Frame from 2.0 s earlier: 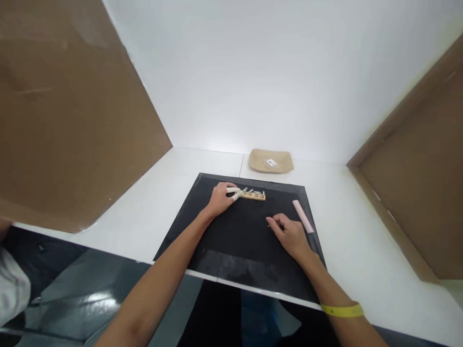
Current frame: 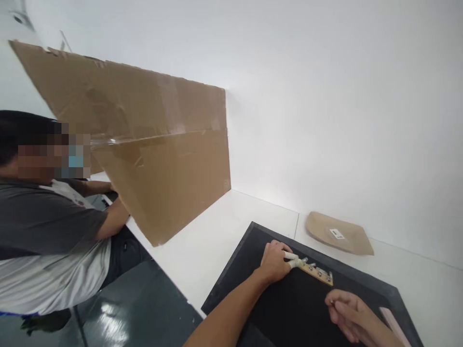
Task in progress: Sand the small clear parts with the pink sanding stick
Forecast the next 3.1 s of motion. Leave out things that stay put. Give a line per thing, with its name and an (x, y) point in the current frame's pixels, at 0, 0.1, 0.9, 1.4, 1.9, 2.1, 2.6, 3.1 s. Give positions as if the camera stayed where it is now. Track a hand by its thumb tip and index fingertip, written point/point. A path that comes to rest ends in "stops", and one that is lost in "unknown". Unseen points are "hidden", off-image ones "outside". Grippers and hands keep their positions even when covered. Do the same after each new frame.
small clear part on a yellowish holder: (300, 262) (300, 261) (301, 262) (301, 264) (298, 262) (297, 263) (298, 260) (300, 302)
left hand: (296, 265)/(294, 257) (294, 264)/(294, 258) (294, 263)/(297, 260) (297, 265)/(295, 256) (296, 263)/(295, 258) (293, 263)/(292, 254) (296, 259)/(291, 251) (295, 298)/(298, 297)
right hand: (333, 297)/(325, 304) (332, 297)/(325, 305) (331, 293)/(326, 306) (333, 303)/(328, 314) (333, 310)/(331, 322) (331, 303)/(326, 314) (331, 297)/(322, 303) (335, 327)/(319, 318)

